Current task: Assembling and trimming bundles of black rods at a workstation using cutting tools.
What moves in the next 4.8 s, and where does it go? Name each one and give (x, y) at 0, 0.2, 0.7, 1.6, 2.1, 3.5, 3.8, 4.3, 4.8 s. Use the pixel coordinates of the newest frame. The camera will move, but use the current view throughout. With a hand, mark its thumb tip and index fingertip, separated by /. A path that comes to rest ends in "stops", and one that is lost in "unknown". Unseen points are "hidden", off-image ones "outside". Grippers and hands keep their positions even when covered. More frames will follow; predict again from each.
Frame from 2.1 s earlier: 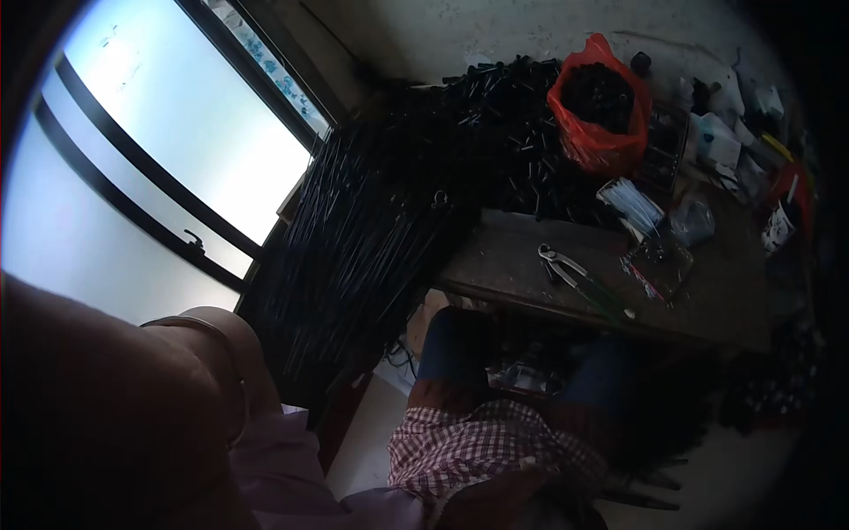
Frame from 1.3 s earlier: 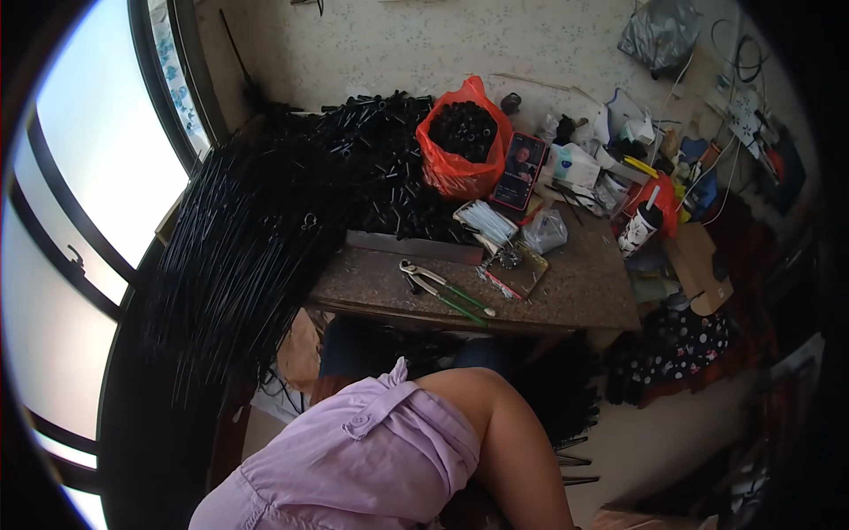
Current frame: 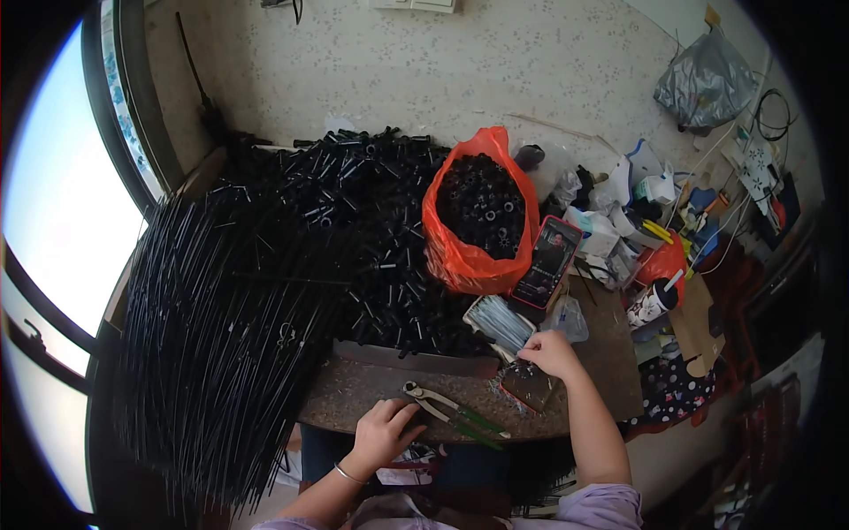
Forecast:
green-handled cutting pincers: (450, 411) (450, 411) (450, 411) (450, 411) (450, 411) (362, 460) (432, 436) (471, 398) (466, 401)
left hand: (419, 425)/(416, 407) (419, 422)/(420, 406) (410, 408)/(407, 396) (499, 396)/(502, 389) (505, 389)/(510, 381) (410, 496)/(402, 496) (454, 496)/(466, 488) (433, 313)/(425, 271) (426, 277)/(425, 246)
right hand: (519, 354)/(525, 353) (520, 340)/(527, 335) (521, 387)/(527, 358) (549, 402)/(571, 380) (493, 403)/(504, 383) (423, 462)/(420, 424) (460, 432)/(423, 431) (479, 419)/(481, 386) (412, 367)/(413, 355)

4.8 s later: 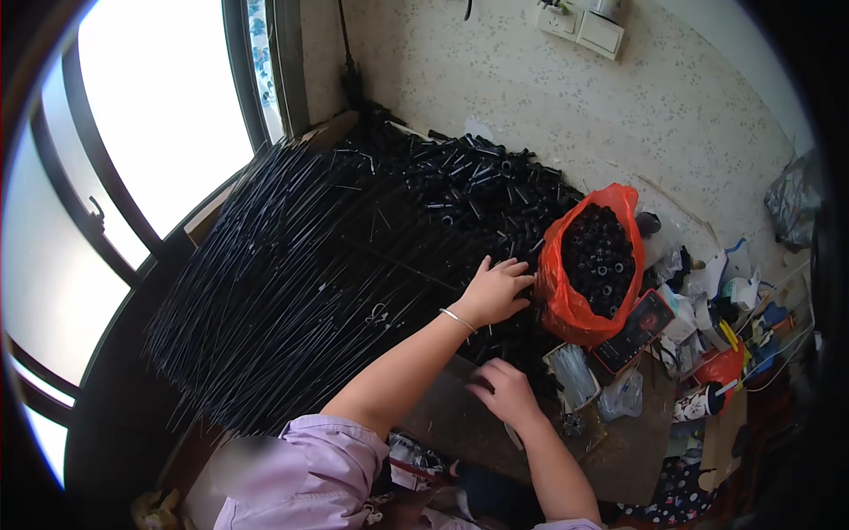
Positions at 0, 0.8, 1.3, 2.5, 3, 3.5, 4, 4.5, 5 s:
bundle of black umbrella ribs: hidden hidden hidden (245, 242) (245, 154) (455, 105) (523, 326) (496, 352) (557, 349)
left hand: (520, 306)/(528, 276) (296, 326)/(295, 322) (252, 303)/(225, 284) (240, 267)/(227, 265) (245, 189)/(236, 196) (474, 122)/(466, 147) (543, 357)/(557, 335) (506, 418)/(521, 403) (264, 264)/(262, 262)
right hand: (477, 385)/(482, 374) (481, 321)/(476, 290) (509, 371)/(507, 360) (504, 421)/(508, 409) (498, 356)/(498, 351) (515, 452)/(509, 438) (456, 458)/(491, 427) (464, 480)/(456, 469) (504, 467)/(491, 464)

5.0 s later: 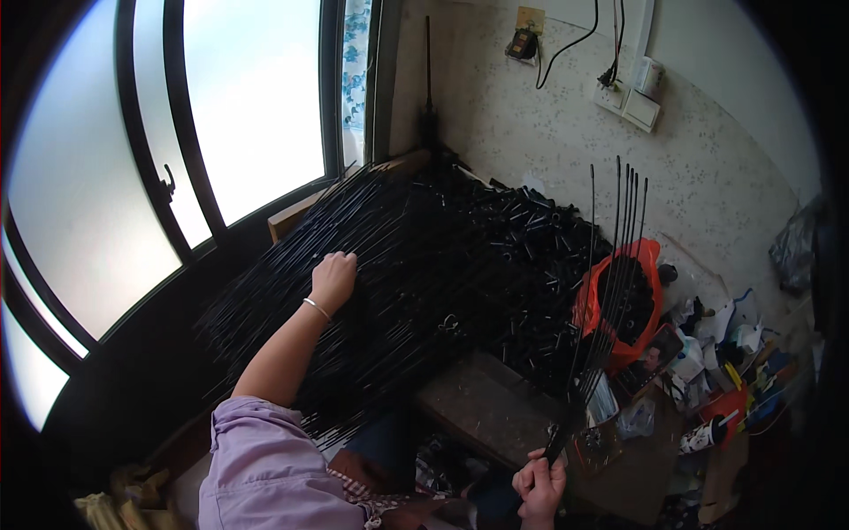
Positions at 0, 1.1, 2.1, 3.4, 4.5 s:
bundle of black umbrella ribs: (593, 358) (520, 472) (508, 430) (529, 422) (530, 426)
left hand: (350, 268)/(347, 266) (513, 501)/(519, 496) (479, 472)/(502, 474) (539, 471)/(555, 464) (552, 458)/(563, 446)
right hand: (544, 457)/(533, 455) (559, 447)/(518, 443) (568, 385)/(544, 380) (598, 388)/(602, 386) (583, 467)/(583, 458)

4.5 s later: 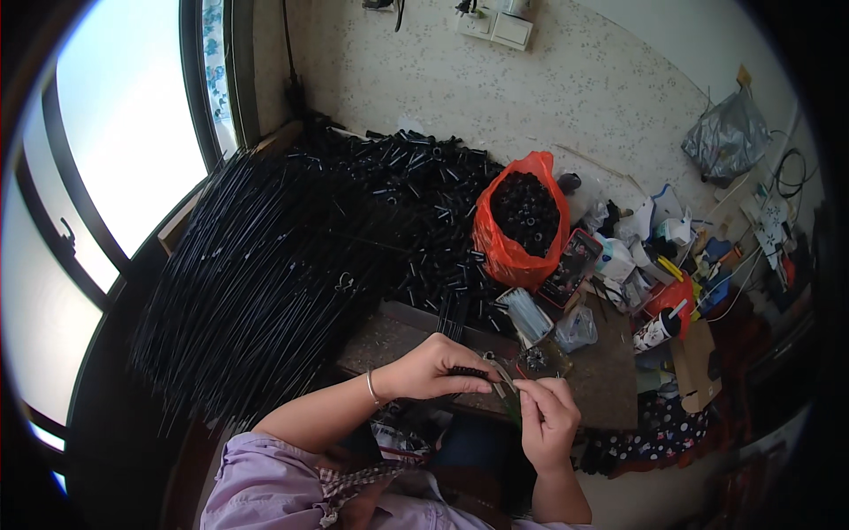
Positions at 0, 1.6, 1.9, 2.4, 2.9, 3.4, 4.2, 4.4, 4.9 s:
bundle of black umbrella ribs: (451, 364) (433, 378) stops
thin metal tie wire: hidden hidden (496, 310) (461, 327) (459, 327) (465, 329) (460, 323) (459, 324) (466, 328)
left hand: (486, 393)/(495, 377) (412, 417)/(442, 383) (410, 421)/(439, 382) (412, 425)/(440, 382) (416, 422)/(441, 381) (417, 423)/(440, 380) (419, 427)/(443, 381) (420, 427)/(443, 381) (409, 433)/(442, 380)
right hand: (526, 394)/(521, 384) (529, 320)/(531, 317) (506, 318)/(508, 317) (479, 333)/(475, 327) (479, 335)/(473, 328) (486, 336)/(480, 330) (479, 328)/(471, 322) (478, 326)/(470, 323) (483, 334)/(480, 330)

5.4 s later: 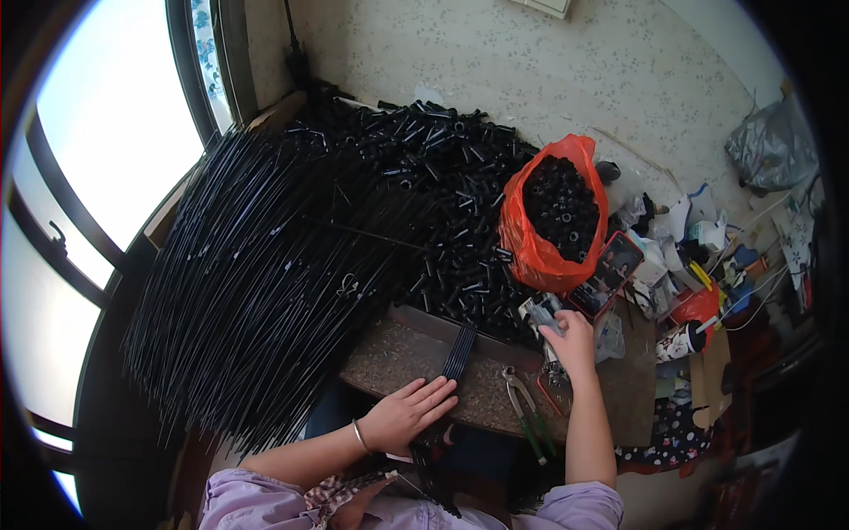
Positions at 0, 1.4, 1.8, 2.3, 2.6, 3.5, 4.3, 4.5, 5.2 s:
bundle of black umbrella ribs: (446, 388) (444, 397) (445, 396) (446, 395) (446, 395) (448, 438) (467, 411) (563, 430) (462, 443)
right hand: (545, 327)/(557, 314) (504, 339)/(499, 329) (494, 339)/(487, 333) (488, 333)/(486, 329) (510, 334)/(509, 327) (483, 505)/(458, 479) (587, 386)/(564, 373) (639, 401)/(616, 385) (484, 407)/(474, 403)

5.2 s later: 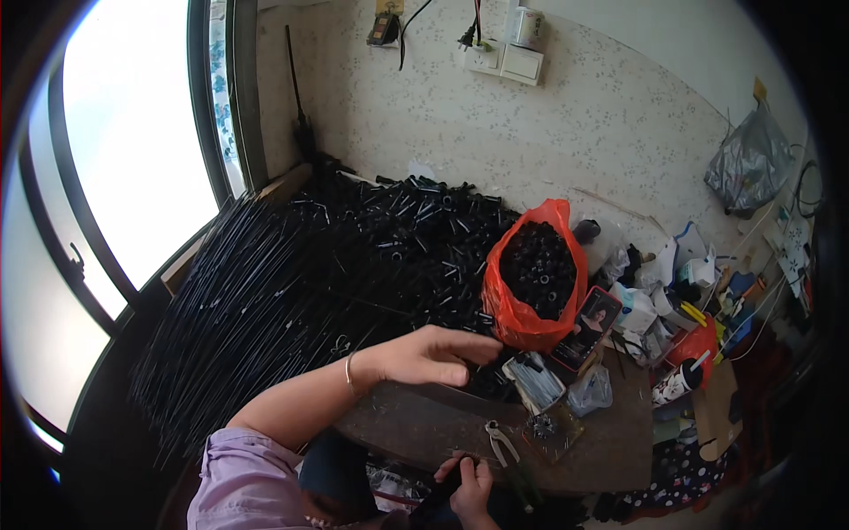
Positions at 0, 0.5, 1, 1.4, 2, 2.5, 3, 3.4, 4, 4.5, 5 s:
bundle of black umbrella ribs: (444, 492) (447, 482) (449, 472) (437, 505) (430, 507) (425, 510) outside outside outside outside outside
black plastic umbrella runners: hidden hidden hidden hidden hidden (417, 425) (385, 446) (397, 468) (403, 473) (396, 474) (396, 479)
left hand: (458, 375)/(487, 346) (420, 203)/(396, 206) (486, 250)/(492, 240) (456, 266)/(453, 248) (441, 338)/(434, 332) (430, 432)/(427, 421) (402, 456)/(404, 448) (405, 477)/(416, 467) (413, 488)/(416, 466) (409, 486)/(414, 475) (396, 492)/(405, 479)
right hand: (465, 458)/(455, 454) (455, 460)/(447, 457) (464, 457)/(457, 454) (464, 463)/(454, 461) (459, 466)/(451, 464) (458, 462)/(453, 460) (439, 480)/(436, 476) (430, 485)/(438, 477) (426, 480)/(431, 474) (425, 486)/(416, 474) (413, 497)/(399, 491)

